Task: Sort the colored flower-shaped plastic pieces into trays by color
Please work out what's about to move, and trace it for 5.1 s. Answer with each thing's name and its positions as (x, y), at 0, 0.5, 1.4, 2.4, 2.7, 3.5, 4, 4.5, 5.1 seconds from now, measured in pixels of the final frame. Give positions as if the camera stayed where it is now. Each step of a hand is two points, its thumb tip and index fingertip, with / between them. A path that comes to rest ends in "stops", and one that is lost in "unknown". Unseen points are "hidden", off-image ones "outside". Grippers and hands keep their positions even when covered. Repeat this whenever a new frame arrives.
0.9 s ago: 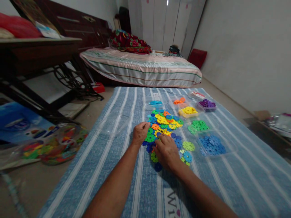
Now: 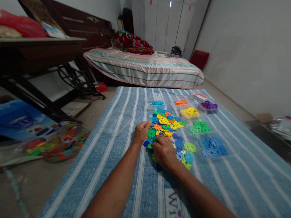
green flower-shaped piece: (172, 134) (202, 130) hidden hidden hidden hidden hidden hidden hidden
green flower-shaped piece: (151, 133) (151, 133) (151, 133) (151, 137) (150, 136) (204, 125) hidden hidden hidden
right hand: (155, 147)/(152, 147) (197, 129)/(195, 127) (159, 144)/(158, 145) (152, 142)/(153, 139) (151, 139)/(150, 139) (199, 122)/(197, 123) (151, 146)/(152, 138) (156, 143)/(157, 143) (152, 138)/(150, 137)

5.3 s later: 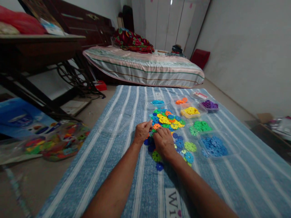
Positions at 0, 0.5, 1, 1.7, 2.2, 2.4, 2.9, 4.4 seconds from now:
green flower-shaped piece: (153, 133) (190, 123) hidden hidden hidden hidden hidden hidden
right hand: (155, 136)/(154, 138) (188, 123)/(185, 123) (159, 144)/(160, 141) (161, 141)/(163, 141) (155, 140)/(157, 139) (155, 141)/(157, 136) (155, 137)/(157, 137) (157, 156)/(157, 159)

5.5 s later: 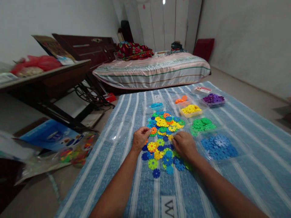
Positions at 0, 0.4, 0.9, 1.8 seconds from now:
yellow flower-shaped piece: (152, 147) (152, 147) (152, 147) (144, 140)
left hand: (151, 131)/(150, 131) (151, 130)/(150, 131) (151, 145)/(149, 140) (144, 138)/(143, 141)

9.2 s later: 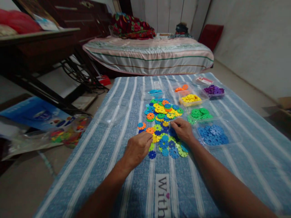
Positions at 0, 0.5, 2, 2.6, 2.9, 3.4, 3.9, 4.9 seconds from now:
left hand: (151, 139)/(153, 141) (155, 143)/(155, 138) (155, 143)/(155, 135) (154, 137)/(155, 137) (153, 136)/(153, 139) (153, 137)/(154, 138) (152, 138)/(155, 138) (151, 138)/(153, 133)
right hand: (172, 123)/(172, 128) (172, 123)/(171, 128) (172, 123)/(172, 128) (172, 123)/(171, 128) (172, 123)/(171, 128) (169, 125)/(170, 130) (157, 140)/(157, 141) (168, 126)/(169, 131)

